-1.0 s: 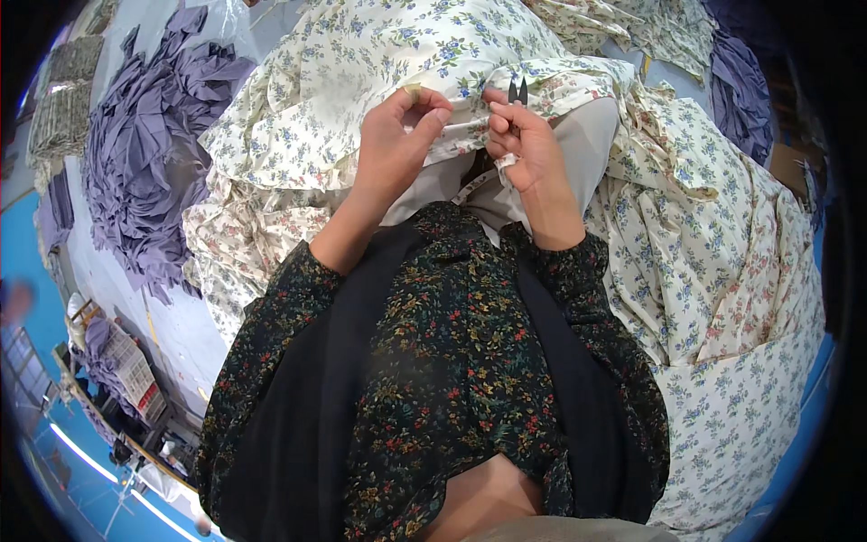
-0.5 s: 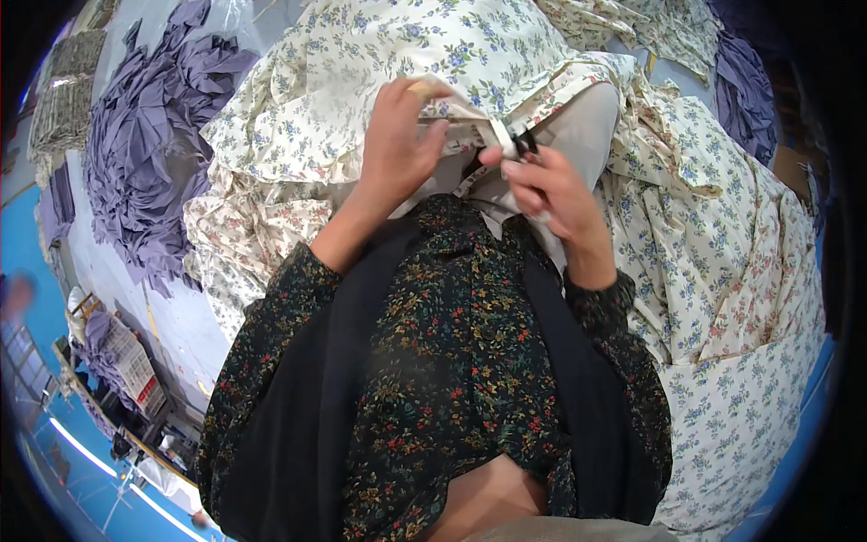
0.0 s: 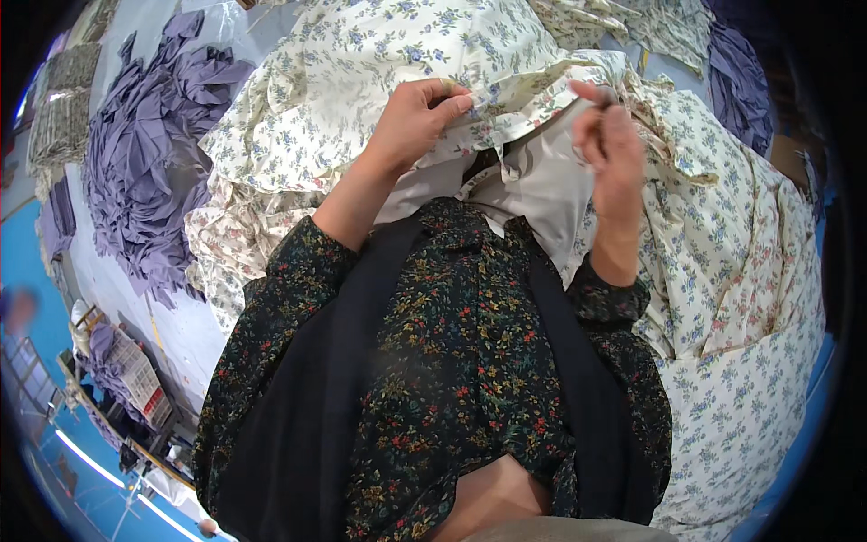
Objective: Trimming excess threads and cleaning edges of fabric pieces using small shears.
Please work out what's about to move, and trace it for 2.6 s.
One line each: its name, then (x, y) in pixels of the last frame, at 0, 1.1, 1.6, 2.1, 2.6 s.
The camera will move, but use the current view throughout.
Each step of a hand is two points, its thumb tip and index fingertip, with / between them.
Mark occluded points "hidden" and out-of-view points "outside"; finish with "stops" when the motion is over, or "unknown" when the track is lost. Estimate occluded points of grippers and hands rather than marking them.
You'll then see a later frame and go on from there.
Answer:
small black thread snips: (606, 100) (493, 107) (501, 111) (551, 161) (513, 148)
white blue-floral fabric piece with ties: (397, 79) (385, 77) (387, 75) (400, 98) (400, 100)
left hand: (471, 105)/(468, 102) (466, 101)/(468, 101) (471, 108)/(475, 104) (500, 156)/(513, 163) (502, 151)/(504, 167)
right hand: (604, 113)/(580, 93) (495, 110)/(506, 108) (510, 112)/(517, 115) (535, 172)/(524, 169) (513, 149)/(515, 147)

